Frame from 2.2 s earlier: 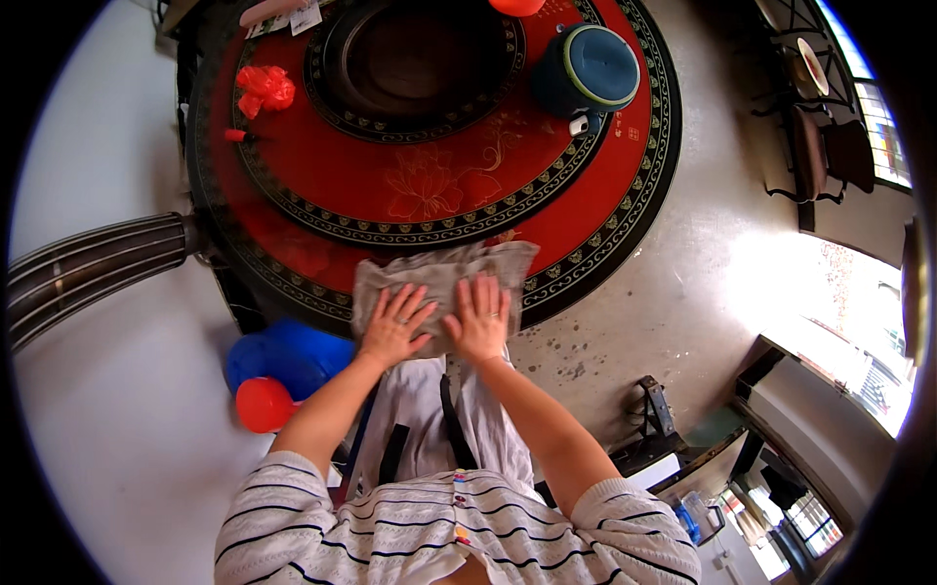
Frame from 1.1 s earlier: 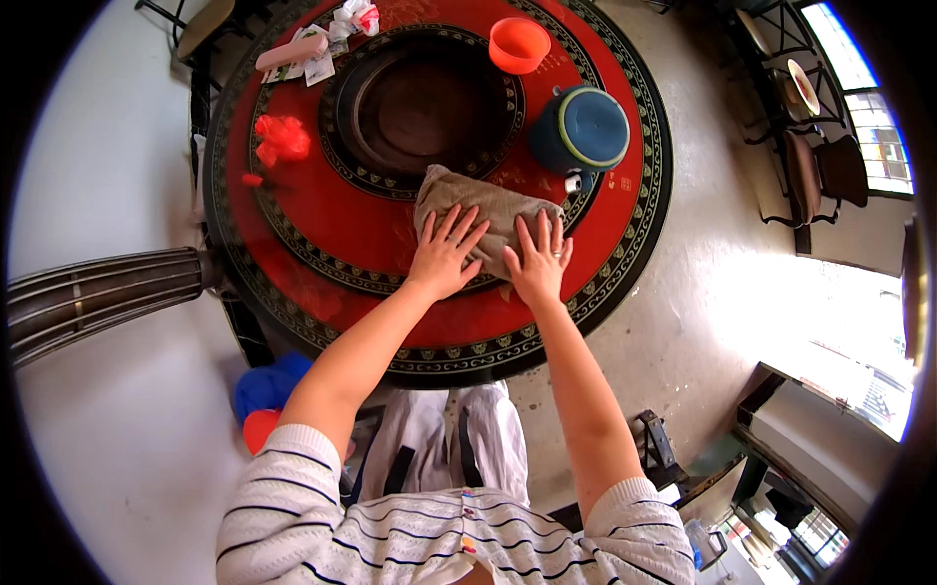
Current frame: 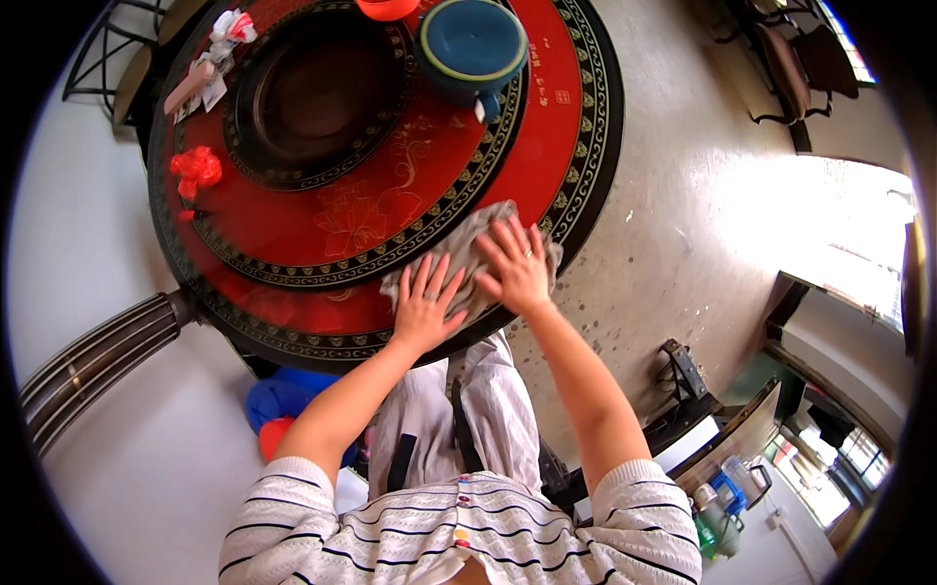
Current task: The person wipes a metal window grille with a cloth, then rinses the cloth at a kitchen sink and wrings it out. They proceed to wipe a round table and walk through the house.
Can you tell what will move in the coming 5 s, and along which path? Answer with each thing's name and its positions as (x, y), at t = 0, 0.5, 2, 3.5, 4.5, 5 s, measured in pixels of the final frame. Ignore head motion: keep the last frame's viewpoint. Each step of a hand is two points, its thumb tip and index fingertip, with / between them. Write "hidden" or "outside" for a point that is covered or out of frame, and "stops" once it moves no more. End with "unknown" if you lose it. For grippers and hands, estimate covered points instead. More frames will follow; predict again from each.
left hand: (462, 312)/(463, 270) (460, 324)/(459, 285) (793, 270)/(798, 277) (797, 414)/(796, 411) (775, 471)/(777, 464) (771, 483)/(770, 480)
right hand: (480, 275)/(483, 236) (473, 290)/(488, 242) (777, 357)/(784, 355) (792, 430)/(785, 435) (763, 496)/(760, 495) (750, 513)/(748, 510)

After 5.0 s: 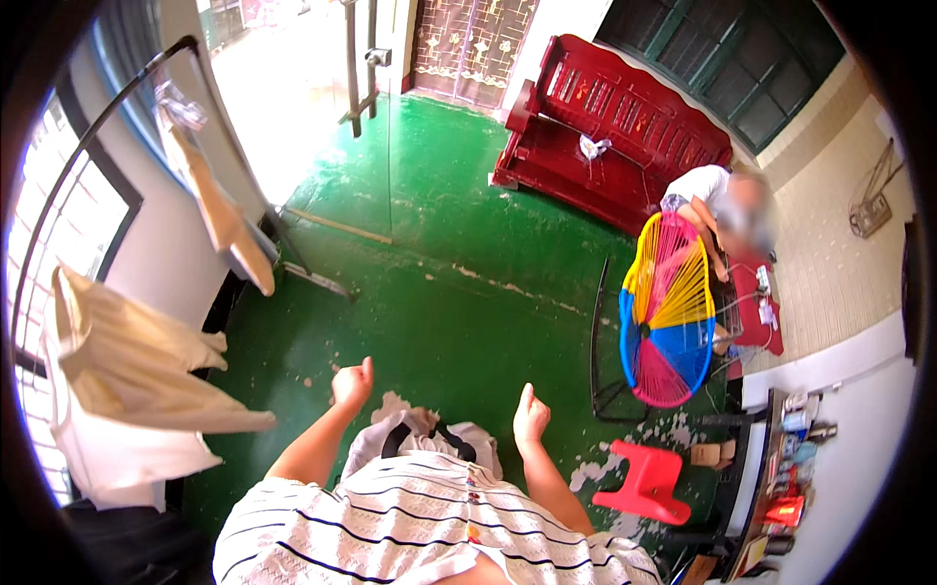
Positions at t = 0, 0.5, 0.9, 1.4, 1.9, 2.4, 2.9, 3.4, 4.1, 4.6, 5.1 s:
left hand: (370, 360)/(365, 382) (464, 182)/(457, 199) (449, 117)/(433, 121) (394, 76)/(381, 79) (311, 81)/(298, 88) (267, 53)/(258, 55) (237, 52)/(229, 57) (267, 22)/(265, 24) outside outside outside
right hand: (531, 385)/(523, 408) (525, 187)/(525, 197) (481, 120)/(485, 114) (440, 70)/(444, 65) (329, 49)/(327, 44) (291, 46)/(292, 41) (271, 33)/(276, 30) (296, 19)/(298, 16) outside outside outside

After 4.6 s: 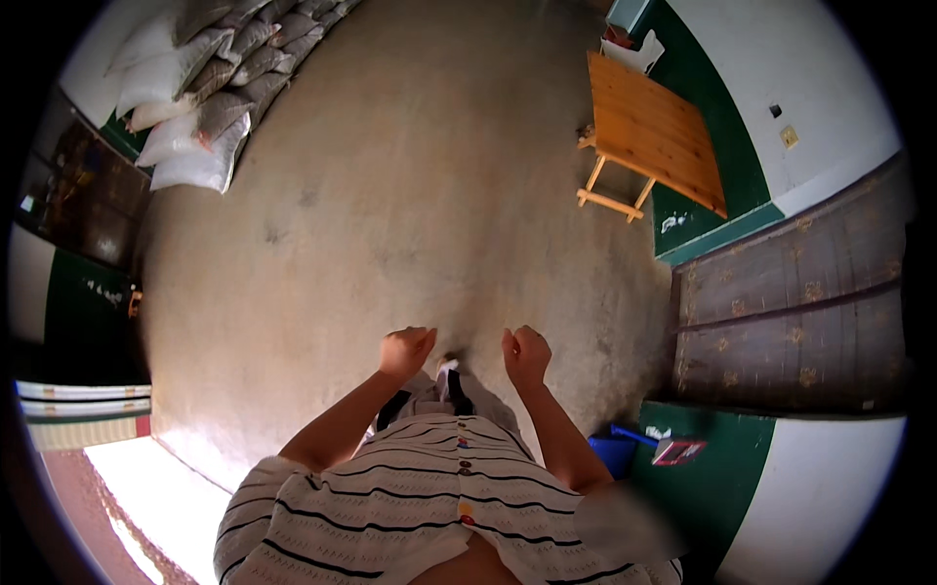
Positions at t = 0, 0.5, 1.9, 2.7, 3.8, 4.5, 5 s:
left hand: (430, 332)/(422, 338) (454, 117)/(447, 133) outside outside outside outside outside
right hand: (505, 333)/(516, 344) (550, 127)/(559, 140) outside/(603, 1) outside outside outside outside

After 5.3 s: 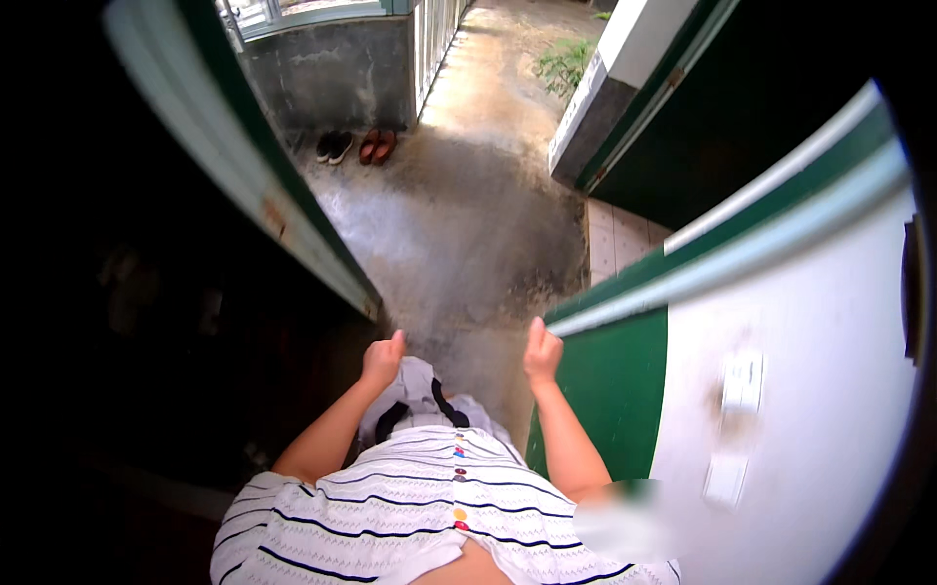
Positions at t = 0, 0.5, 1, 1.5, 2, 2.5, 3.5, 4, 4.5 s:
left hand: (400, 333)/(397, 359) (452, 133)/(450, 140) (496, 57)/(483, 52) (500, 10)/(492, 21) outside outside outside outside outside
right hand: (537, 319)/(531, 342) (531, 143)/(537, 143) (544, 65)/(548, 61) (549, 11)/(548, 22) (572, 1)/(573, 8) outside outside outside outside

